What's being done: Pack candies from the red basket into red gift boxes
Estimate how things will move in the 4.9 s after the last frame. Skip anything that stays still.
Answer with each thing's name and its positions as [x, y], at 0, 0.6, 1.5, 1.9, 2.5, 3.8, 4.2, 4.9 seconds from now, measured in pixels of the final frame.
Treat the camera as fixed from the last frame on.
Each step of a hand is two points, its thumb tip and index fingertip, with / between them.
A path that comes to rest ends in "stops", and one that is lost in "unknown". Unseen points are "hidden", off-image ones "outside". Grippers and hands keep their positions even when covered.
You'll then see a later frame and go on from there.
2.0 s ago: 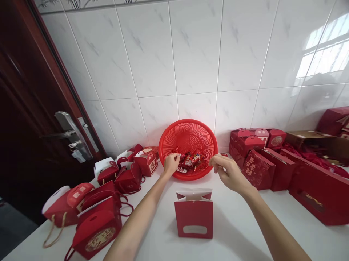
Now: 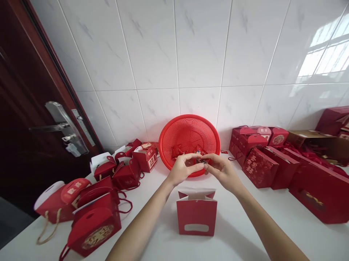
small dark wrapped candy: [202, 160] [202, 162] [203, 180] [203, 182] [206, 170] [207, 156] stops
white candy packet with red characters: hidden hidden hidden hidden [189, 164] [192, 163] [192, 158] [191, 158]
left hand: [203, 163]/[203, 157] [204, 161]/[205, 163] [180, 166]/[184, 167] [182, 167]/[185, 167] [193, 159]/[195, 159] [194, 160]/[195, 156] [193, 155]/[192, 152] [194, 153]/[194, 153]
right hand: [202, 163]/[201, 159] [206, 159]/[207, 162] [199, 170]/[205, 177] [198, 173]/[202, 179] [204, 158]/[202, 165] [196, 157]/[201, 155] [199, 154]/[204, 153] [197, 154]/[200, 156]

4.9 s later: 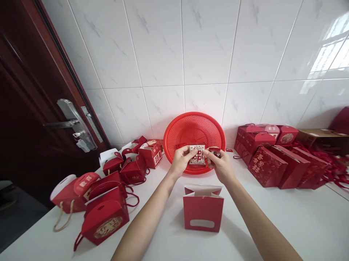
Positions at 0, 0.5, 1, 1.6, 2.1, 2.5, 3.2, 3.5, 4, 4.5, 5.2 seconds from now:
red plastic basket: [195, 141] [195, 141] [195, 141] [195, 141] [195, 141] [195, 143] [194, 152] [190, 157] stops
small dark wrapped candy: [215, 154] [221, 156] [226, 154] [232, 153] [232, 153] [232, 154] [224, 157] [223, 157] [221, 158] [216, 156] hidden
white candy packet with red characters: [197, 155] [211, 148] [217, 146] [223, 144] [222, 144] [223, 145] [214, 149] [213, 149] [211, 150] [207, 149] [203, 151]
dark red candy packet: hidden hidden hidden hidden hidden hidden [192, 168] [192, 168] [191, 170] [190, 152] [193, 151]
red and gold wrapped candy: hidden [196, 161] [196, 159] [188, 139] [189, 150] [189, 150] hidden hidden hidden hidden hidden
left hand: [200, 150]/[200, 151] [188, 156]/[189, 157] [194, 167]/[193, 157] [185, 143]/[186, 138] [183, 160]/[185, 154] [190, 173]/[193, 172] [186, 172]/[190, 171] [186, 175]/[193, 168] [190, 174]/[193, 170] [193, 152]/[189, 158] [193, 150]/[192, 157]
right hand: [203, 151]/[206, 153] [213, 147]/[214, 147] [218, 145]/[221, 145] [224, 143]/[226, 142] [224, 143]/[226, 142] [224, 144]/[227, 142] [215, 147]/[217, 146] [214, 147]/[216, 147] [213, 149]/[216, 148] [209, 147]/[211, 146] [203, 148]/[203, 147]

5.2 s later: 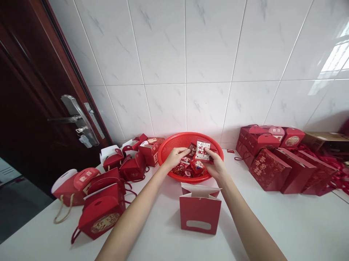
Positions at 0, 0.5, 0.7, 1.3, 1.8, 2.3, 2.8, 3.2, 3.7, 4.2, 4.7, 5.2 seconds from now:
red gift box with oval window: [200, 210] [200, 210] [200, 210] [200, 210] [200, 210] [200, 212] [195, 192] [195, 192] [195, 193] stops
small dark wrapped candy: hidden hidden hidden hidden [218, 150] [226, 158] [219, 162] [205, 167] [205, 169] [204, 168] [201, 165] [196, 169]
white candy packet with red characters: [203, 151] [205, 150] [207, 150] [210, 147] [202, 151] [204, 159] [199, 166] [192, 173] [193, 175] [192, 175] [179, 173] [179, 192]
dark red candy packet: [193, 151] [198, 155] [200, 155] [203, 152] [202, 168] [205, 176] hidden hidden hidden hidden hidden hidden
small red wrapped candy: hidden hidden [197, 174] [188, 160] [179, 168] [178, 183] [177, 177] [177, 175] [177, 175] [177, 175] hidden hidden
left hand: [193, 150]/[192, 156] [195, 163]/[197, 169] [194, 179]/[196, 181] [191, 153]/[193, 155] [194, 167]/[191, 167] [195, 193]/[194, 194] [193, 185]/[195, 173] [192, 186]/[196, 172] [192, 187]/[196, 171] [194, 181]/[198, 177] [176, 174]/[182, 169] [174, 195]/[182, 192]
right hand: [203, 148]/[204, 147] [205, 147]/[207, 147] [207, 147]/[209, 147] [211, 144]/[212, 143] [204, 148]/[204, 145] [208, 157]/[208, 155] [202, 166]/[204, 165] [195, 169]/[192, 170] [198, 174]/[193, 175] [194, 171]/[195, 170] [197, 164]/[196, 165] [196, 165]/[195, 162]

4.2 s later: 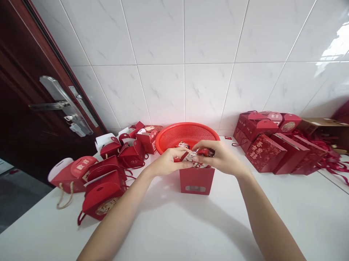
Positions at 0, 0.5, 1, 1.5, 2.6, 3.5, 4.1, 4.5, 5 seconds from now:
red gift box with oval window: [197, 178] [196, 177] [198, 177] [200, 178] [203, 184] [203, 181] stops
small dark wrapped candy: [205, 152] [202, 149] [197, 153] [207, 149] hidden hidden hidden hidden hidden
white candy packet with red characters: [192, 159] [179, 158] [180, 175] [183, 177] [193, 166] [202, 156] [202, 150] stops
left hand: [194, 165]/[198, 161] [177, 158]/[183, 154] [175, 178]/[183, 175] [179, 179]/[186, 178] [190, 170]/[198, 163] [195, 157]/[196, 166] [194, 162]/[200, 161] [196, 164]/[202, 161] [201, 166]/[203, 157]
right hand: [195, 155]/[196, 154] [198, 149]/[196, 149] [196, 150]/[195, 146] [206, 144]/[206, 141] [194, 162]/[185, 150] [209, 160]/[203, 146] [208, 158]/[200, 142] [207, 153]/[202, 151] [207, 151]/[205, 150]

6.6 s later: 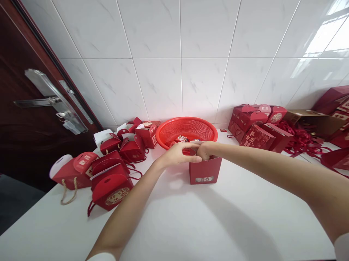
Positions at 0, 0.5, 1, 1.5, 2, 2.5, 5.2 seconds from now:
red gift box with oval window: [205, 168] [205, 169] [205, 167] [205, 162] [205, 163] [207, 165] [210, 174]
left hand: [202, 161]/[205, 147] [202, 161]/[205, 148] [202, 157]/[206, 147] [199, 154]/[205, 147] [202, 147]/[205, 146] [203, 151]/[206, 145] [212, 161]/[213, 154]

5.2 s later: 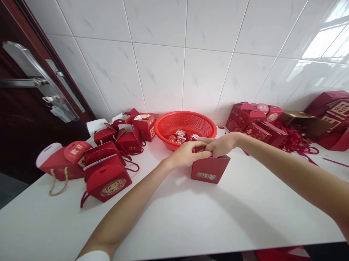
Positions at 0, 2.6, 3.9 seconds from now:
left hand: [213, 155]/[213, 149] [209, 151]/[213, 149] [206, 153]/[209, 150]

